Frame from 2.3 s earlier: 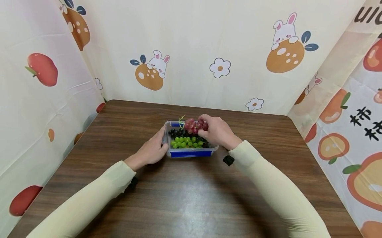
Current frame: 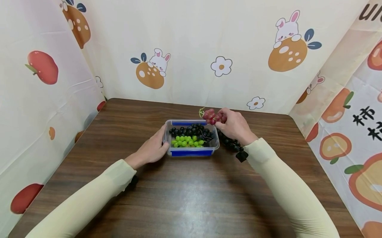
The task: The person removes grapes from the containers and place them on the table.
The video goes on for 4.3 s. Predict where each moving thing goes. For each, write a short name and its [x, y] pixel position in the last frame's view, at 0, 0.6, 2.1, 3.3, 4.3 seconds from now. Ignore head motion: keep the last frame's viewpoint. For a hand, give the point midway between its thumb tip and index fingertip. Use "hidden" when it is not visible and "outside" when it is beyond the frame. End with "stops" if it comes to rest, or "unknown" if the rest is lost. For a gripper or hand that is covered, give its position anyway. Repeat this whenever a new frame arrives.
bunch of red grapes: [217, 118] [222, 118] [236, 121] [239, 127] [244, 132]
right hand: [218, 120] [224, 120] [239, 123] [242, 128] [248, 134]

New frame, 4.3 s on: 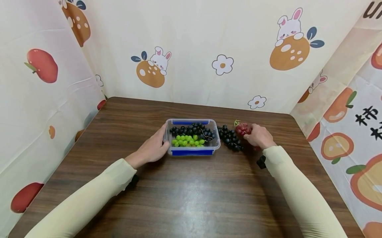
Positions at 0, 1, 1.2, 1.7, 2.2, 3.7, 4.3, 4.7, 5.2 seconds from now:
right hand: [249, 133] [249, 130] [248, 128] [243, 125] [240, 123] [222, 124] [215, 124] [210, 125] [203, 126]

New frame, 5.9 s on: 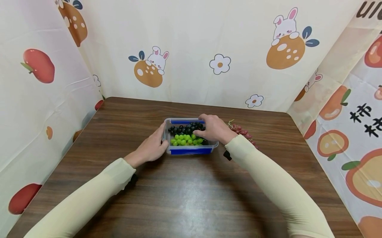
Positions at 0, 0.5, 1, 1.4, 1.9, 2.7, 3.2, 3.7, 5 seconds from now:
bunch of black grapes: [191, 130] [191, 130] [191, 130] [191, 130] [191, 130] [193, 125] [198, 123] [203, 120] [216, 116]
right hand: [196, 126] [194, 126] [193, 127] [191, 128] [190, 129] [193, 122] [197, 120] [202, 117] [217, 112]

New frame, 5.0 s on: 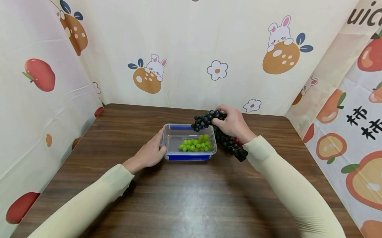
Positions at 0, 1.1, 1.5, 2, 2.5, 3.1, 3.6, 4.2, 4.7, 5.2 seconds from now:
bunch of black grapes: [213, 120] [226, 117] [233, 117] [241, 117] [249, 119] [255, 121] [257, 124] [255, 133] [255, 135] [257, 138]
right hand: [214, 117] [228, 113] [236, 112] [244, 112] [254, 113] [262, 115] [264, 119] [263, 128] stops

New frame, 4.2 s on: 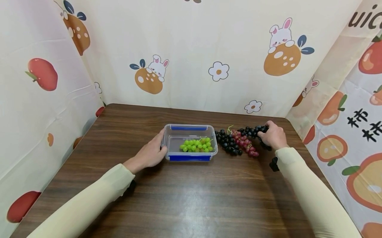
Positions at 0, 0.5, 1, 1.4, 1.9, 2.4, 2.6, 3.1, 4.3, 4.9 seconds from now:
right hand: [264, 129] [265, 132] [265, 130] [263, 125] [256, 120] [249, 119] [247, 120] [240, 121] [226, 125] [217, 127]

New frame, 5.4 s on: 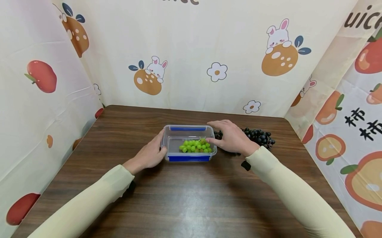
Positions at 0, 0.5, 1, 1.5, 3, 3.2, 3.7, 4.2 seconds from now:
bunch of green grapes: [196, 146] [196, 146] [196, 146] [196, 146] [193, 144] [192, 143] [193, 137] [196, 133]
right hand: [207, 132] [199, 138] [196, 141] [194, 144] [193, 145] [193, 144] [195, 141] [198, 136]

